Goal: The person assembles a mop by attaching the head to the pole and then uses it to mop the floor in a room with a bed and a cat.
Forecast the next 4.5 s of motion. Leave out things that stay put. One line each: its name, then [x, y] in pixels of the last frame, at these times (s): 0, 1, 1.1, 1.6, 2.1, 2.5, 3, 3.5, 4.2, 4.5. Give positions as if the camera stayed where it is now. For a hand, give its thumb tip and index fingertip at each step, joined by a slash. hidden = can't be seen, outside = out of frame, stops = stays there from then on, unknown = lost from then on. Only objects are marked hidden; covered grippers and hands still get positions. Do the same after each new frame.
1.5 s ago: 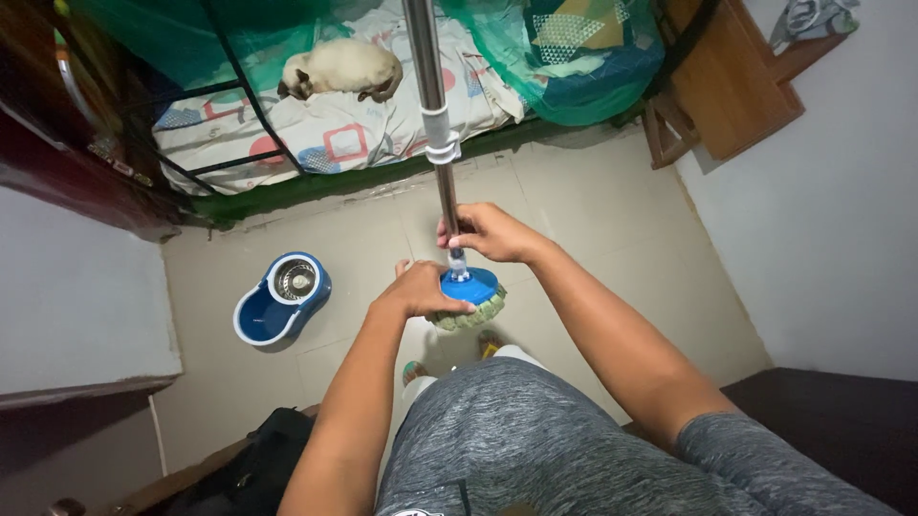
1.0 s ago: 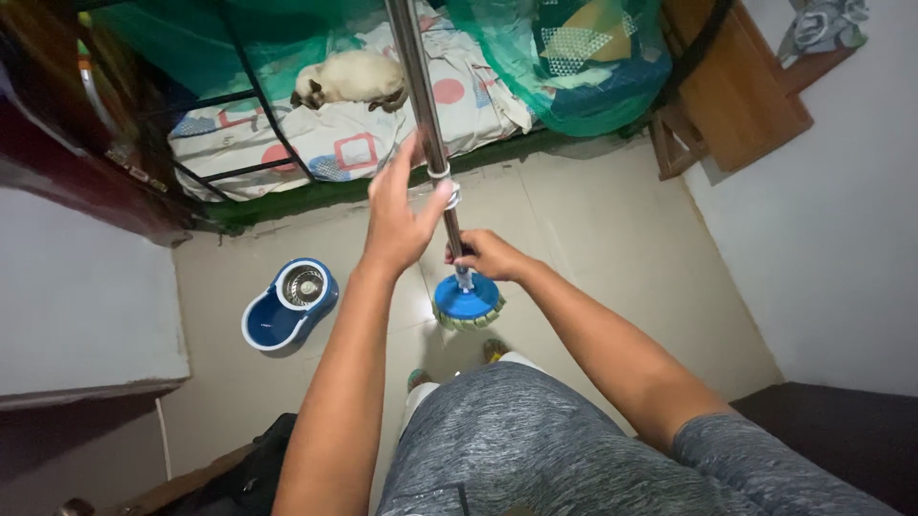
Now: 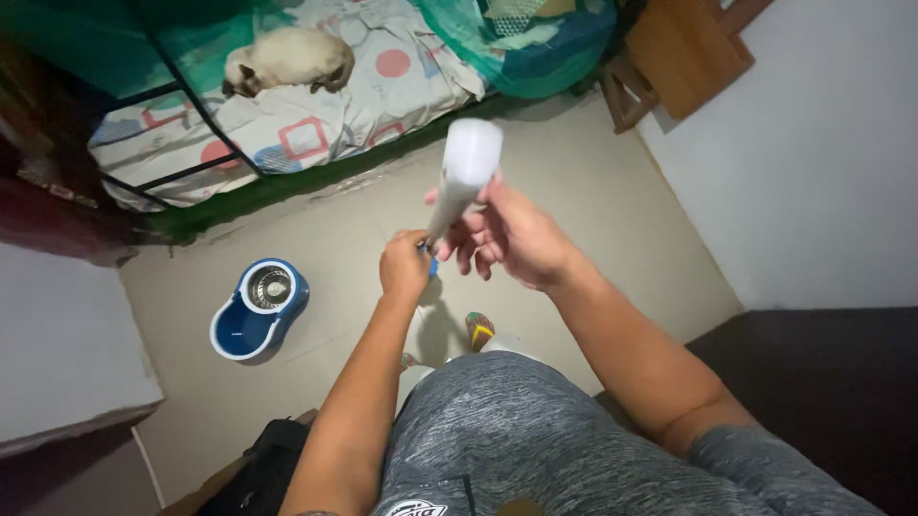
spin mop with steel pole and round blue head: [442, 218] [411, 264] [414, 262] [426, 235] [425, 232] [424, 251] [399, 216] [414, 248] [405, 235] [413, 252]
left hand: [429, 249]/[432, 235] [429, 300]/[436, 311] [433, 307]/[431, 319] [445, 283]/[441, 291] [468, 306]/[440, 299] [461, 324]/[438, 313] [426, 278]/[414, 275] [450, 322]/[439, 321] [433, 300]/[422, 298] [450, 322]/[431, 319]
right hand: [495, 176]/[436, 200] [425, 301]/[422, 282] [432, 295]/[432, 275] [494, 276]/[485, 260] [505, 284]/[497, 274] [485, 280]/[477, 270] [483, 271]/[474, 262] [486, 275]/[477, 265] [478, 280]/[471, 270] [480, 286]/[473, 275]

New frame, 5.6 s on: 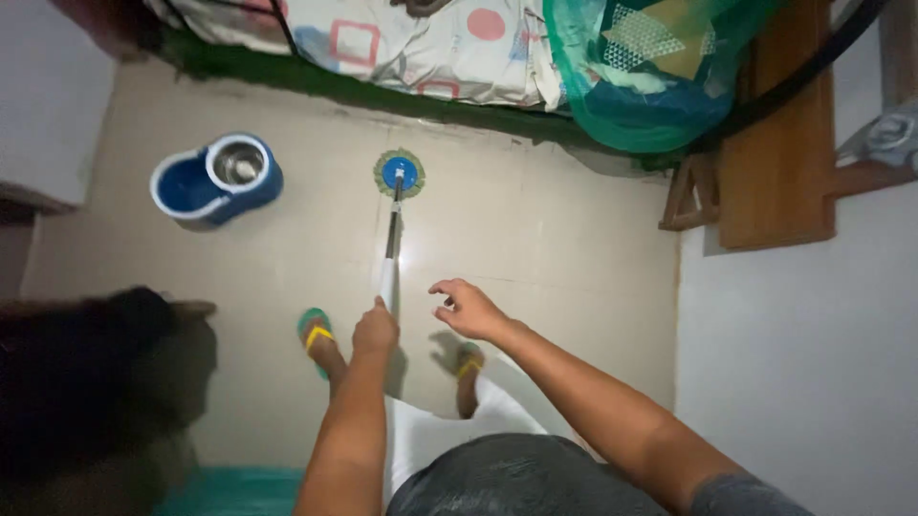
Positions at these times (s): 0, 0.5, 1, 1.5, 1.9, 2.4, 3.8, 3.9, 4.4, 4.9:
spin mop with steel pole and round blue head: [393, 225] [393, 280] [400, 290] [429, 299] [443, 292] [464, 326] [495, 304] [496, 290] [488, 295] [474, 286]
left hand: [387, 314]/[379, 302] [414, 367]/[407, 357] [423, 386]/[413, 375] [461, 395]/[450, 383] [486, 383]/[465, 369] [502, 423]/[483, 408] [525, 392]/[507, 378] [518, 372]/[502, 360] [508, 390]/[493, 376] [507, 369]/[484, 360]
right hand: [439, 312]/[434, 292] [445, 341]/[435, 315] [466, 352]/[459, 327] [498, 336]/[486, 314] [528, 353]/[515, 333] [535, 364]/[521, 346] [558, 363]/[546, 345] [567, 361]/[554, 342] [579, 351]/[566, 334] [553, 338]/[542, 322]

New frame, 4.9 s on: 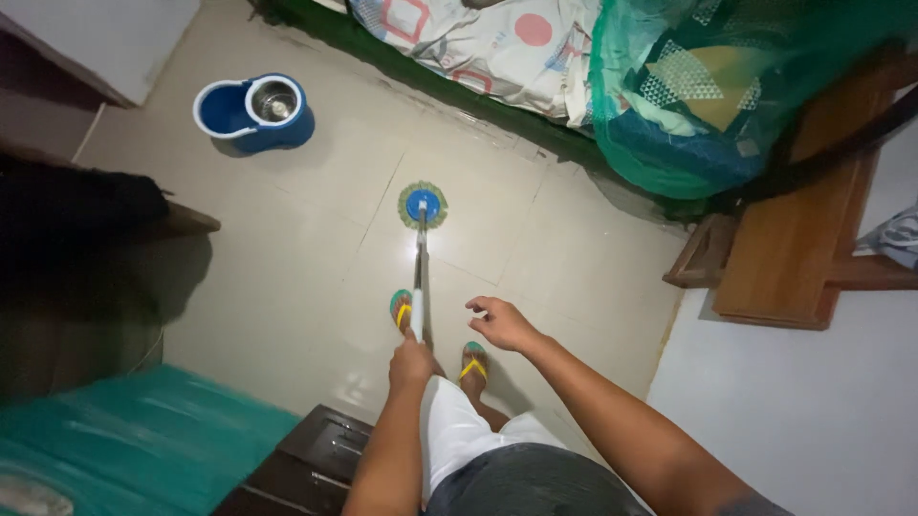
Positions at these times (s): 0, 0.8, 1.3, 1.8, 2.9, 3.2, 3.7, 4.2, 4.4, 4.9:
spin mop with steel pole and round blue head: [420, 255] [397, 243] [400, 213] [406, 227] [390, 198] [385, 235] [411, 244] [402, 176] [395, 195] [414, 248]
left hand: [424, 342]/[409, 329] [397, 336]/[388, 329] [406, 289]/[404, 287] [412, 312]/[399, 301] [385, 279]/[375, 276] [387, 323]/[377, 318] [411, 332]/[399, 319] [391, 253]/[389, 254] [390, 279]/[385, 279] [412, 336]/[404, 331]
right hand: [470, 322]/[468, 306] [448, 301]/[448, 271] [435, 285]/[438, 236] [448, 294]/[452, 253] [456, 287]/[462, 257] [449, 305]/[453, 272] [446, 310]/[449, 278] [458, 280]/[463, 255] [450, 285]/[455, 258] [456, 306]/[458, 275]

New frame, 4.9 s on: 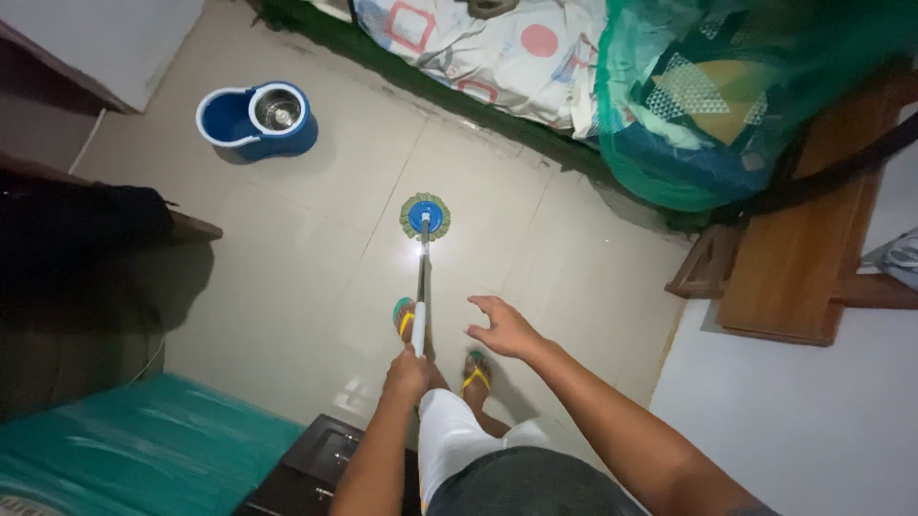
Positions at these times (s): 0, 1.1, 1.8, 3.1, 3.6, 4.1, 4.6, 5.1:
spin mop with steel pole and round blue head: [423, 265] [453, 244] [477, 197] [526, 254] [551, 216] [533, 245] [547, 289] [549, 254]
left hand: [422, 355]/[413, 348] [450, 333]/[438, 322] [463, 280]/[453, 268] [490, 344]/[481, 330] [518, 285]/[511, 273] [497, 326]/[488, 314] [527, 368]/[529, 369] [523, 338]/[529, 321]
right hand: [468, 330]/[469, 296] [499, 330]/[503, 301] [522, 328]/[529, 304] [546, 350]/[562, 314] [555, 344]/[574, 313] [561, 361]/[578, 333] [535, 370]/[537, 355] [539, 338]/[546, 332]

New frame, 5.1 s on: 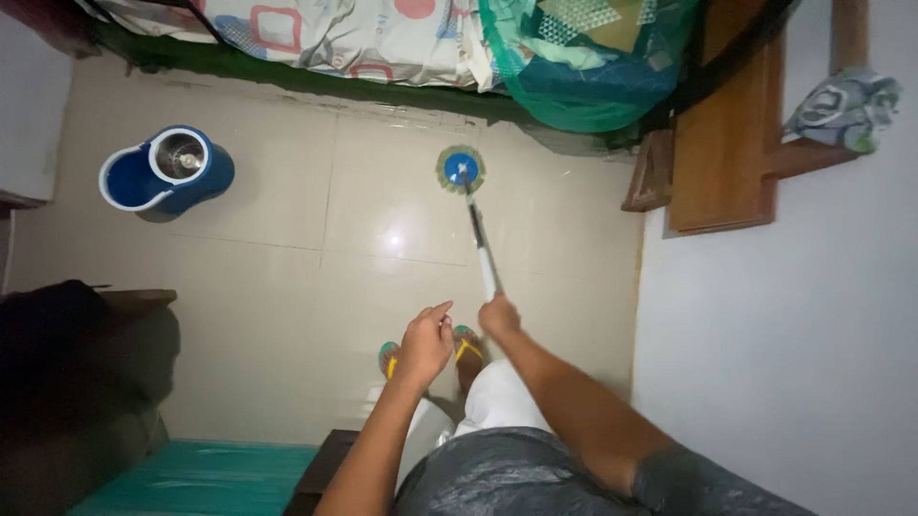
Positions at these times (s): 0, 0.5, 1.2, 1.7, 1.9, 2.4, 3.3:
spin mop with steel pole and round blue head: [475, 221] [464, 168] [450, 238] [453, 141] [451, 147] [422, 250] [397, 175]
left hand: [447, 320]/[451, 301] [400, 326]/[407, 309] [387, 315]/[397, 291] [381, 269]/[386, 251] [383, 271]/[387, 252] [371, 327]/[380, 305] [345, 320]/[351, 300]
right hand: [489, 304]/[496, 296] [489, 246]/[489, 241] [476, 314]/[482, 309] [486, 211]/[490, 216] [481, 217]/[482, 220] [462, 333]/[465, 324] [436, 249]/[441, 248]

